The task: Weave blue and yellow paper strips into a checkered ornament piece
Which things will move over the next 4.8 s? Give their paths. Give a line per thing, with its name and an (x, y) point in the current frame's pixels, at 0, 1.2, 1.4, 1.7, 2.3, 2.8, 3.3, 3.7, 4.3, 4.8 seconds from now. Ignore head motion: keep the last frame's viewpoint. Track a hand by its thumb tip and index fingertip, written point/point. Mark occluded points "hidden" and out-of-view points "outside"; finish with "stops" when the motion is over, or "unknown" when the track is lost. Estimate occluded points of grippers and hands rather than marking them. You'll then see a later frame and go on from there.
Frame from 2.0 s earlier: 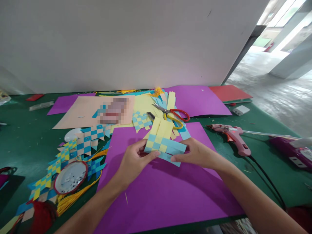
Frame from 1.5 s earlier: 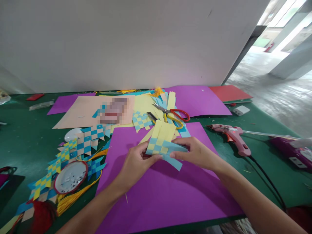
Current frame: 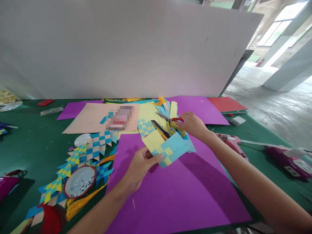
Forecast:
blue and yellow woven paper piece: (166, 148) (153, 144) (152, 145) (149, 145) (150, 147) (151, 149) (154, 151) stops
scissors with red and yellow handles: (172, 122) (190, 133) (195, 155) (196, 173) (194, 183) (193, 183) (193, 186) (189, 186) (187, 186) (186, 185)
left hand: (165, 154)/(163, 147) (158, 151)/(156, 145) (157, 150)/(153, 145) (155, 148)/(152, 141) (158, 152)/(156, 145) (159, 154)/(156, 147) (165, 156)/(163, 152) (163, 155)/(162, 151) stops
right hand: (176, 122)/(179, 122) (186, 137)/(188, 126) (189, 167)/(188, 146) (191, 181)/(188, 162) (188, 189)/(183, 173) (192, 187)/(185, 179) (187, 188)/(182, 175) (180, 186)/(178, 174) (178, 186)/(177, 183) (178, 186)/(177, 183)

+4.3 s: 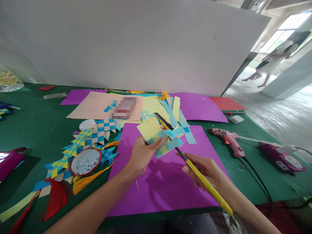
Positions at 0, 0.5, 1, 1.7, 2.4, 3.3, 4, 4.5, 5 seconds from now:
blue and yellow woven paper piece: (158, 136) (158, 136) (158, 137) (163, 142) (162, 149) (166, 138) (168, 141) (169, 141) (170, 143)
scissors with red and yellow handles: (190, 164) (189, 165) (188, 166) (206, 138) (184, 136) (206, 132) (199, 147) (199, 147) (212, 138)
left hand: (166, 138)/(165, 135) (166, 138)/(165, 135) (166, 137)/(165, 133) (168, 138)/(166, 139) (170, 149)/(174, 155) (169, 140)/(167, 140) (172, 148)/(171, 144) (174, 147)/(172, 145) (173, 146)/(171, 146)
right hand: (180, 166)/(178, 166) (180, 168)/(178, 167) (181, 170)/(178, 160) (195, 139)/(193, 133) (177, 146)/(175, 132) (190, 144)/(200, 128) (202, 146)/(196, 138) (204, 146)/(196, 140) (200, 145)/(206, 133)

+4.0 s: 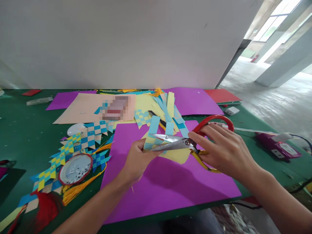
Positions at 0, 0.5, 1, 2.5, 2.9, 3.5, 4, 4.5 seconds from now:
blue and yellow woven paper piece: (161, 141) (161, 141) (162, 143) (169, 146) (164, 139) (158, 134) (159, 135) (159, 137)
scissors with red and yellow handles: (193, 144) (192, 145) (205, 135) (197, 132) (203, 131) (202, 163) (198, 166) (197, 170)
left hand: (165, 148)/(164, 144) (166, 147)/(164, 145) (165, 146)/(163, 146) (169, 149)/(169, 149) (165, 143)/(163, 138) (160, 137)/(159, 135) (162, 141)/(159, 135) (162, 142)/(158, 140)
right hand: (196, 143)/(189, 136) (198, 144)/(190, 137) (194, 143)/(199, 130) (184, 137)/(186, 130) (193, 139)/(194, 132) (195, 173)/(193, 159) (190, 175)/(189, 169) (193, 173)/(190, 178)

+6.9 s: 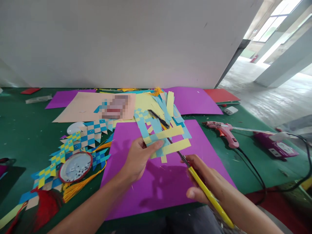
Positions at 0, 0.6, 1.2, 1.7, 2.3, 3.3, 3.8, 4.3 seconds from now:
blue and yellow woven paper piece: (161, 140) (164, 152) (164, 153) (165, 142) (164, 142) (166, 143) (166, 142) (140, 124)
scissors with red and yellow handles: (191, 169) (213, 145) (203, 143) (202, 140) (204, 151) (203, 157) stops
left hand: (163, 140)/(163, 137) (169, 150)/(170, 149) (167, 154)/(172, 152) (168, 142)/(166, 137) (169, 146)/(167, 141) (168, 145)/(167, 139) (167, 145)/(168, 141) (145, 125)/(144, 124)
right hand: (184, 190)/(183, 166) (204, 145)/(197, 143) (186, 153)/(189, 144) (185, 146)/(192, 139) (196, 158)/(197, 145) (202, 158)/(199, 151) (204, 158)/(202, 150) (208, 156)/(198, 149)

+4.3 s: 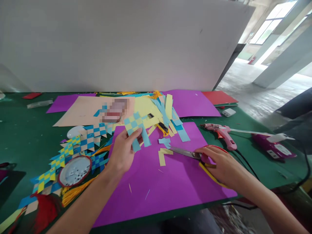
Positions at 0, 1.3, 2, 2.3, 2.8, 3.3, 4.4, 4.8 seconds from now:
blue and yellow woven paper piece: (138, 127) (147, 129) (160, 141) (160, 142) (162, 147) (162, 148) (163, 149) (163, 151)
scissors with red and yellow handles: (200, 157) (207, 156) stops
left hand: (143, 128)/(142, 127) (145, 130)/(150, 132) (158, 141)/(158, 144) (155, 139)/(152, 143) (157, 142)/(155, 141) (155, 139)/(155, 143) (155, 138)/(154, 146) (159, 141)/(157, 147)

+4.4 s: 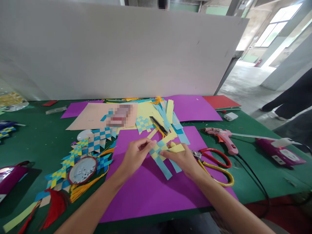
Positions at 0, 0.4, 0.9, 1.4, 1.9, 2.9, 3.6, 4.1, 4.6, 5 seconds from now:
blue and yellow woven paper piece: (162, 151) (162, 153) (159, 150) (157, 150) (158, 148) (160, 144) (153, 138) (154, 144) (155, 147) (158, 151)
scissors with red and yellow handles: (205, 159) (205, 159) (205, 159) (205, 159) (205, 159) (205, 159) (199, 157) (201, 157) (203, 155) (217, 138)
left hand: (155, 141)/(154, 148) (157, 144)/(156, 149) (155, 142)/(151, 149) (156, 142)/(149, 150) (162, 150)/(157, 153) (152, 136)/(157, 144) (155, 141)/(155, 134) (157, 142)/(155, 141) (158, 146)/(156, 145) (163, 152)/(162, 152)
right hand: (161, 152)/(172, 155) (159, 153)/(171, 155) (160, 153)/(161, 156) (162, 150)/(162, 155) (165, 146)/(168, 153) (165, 147)/(163, 149) (191, 144)/(188, 137) (201, 160)/(201, 153) (208, 161)/(209, 155) (215, 153)/(223, 135)

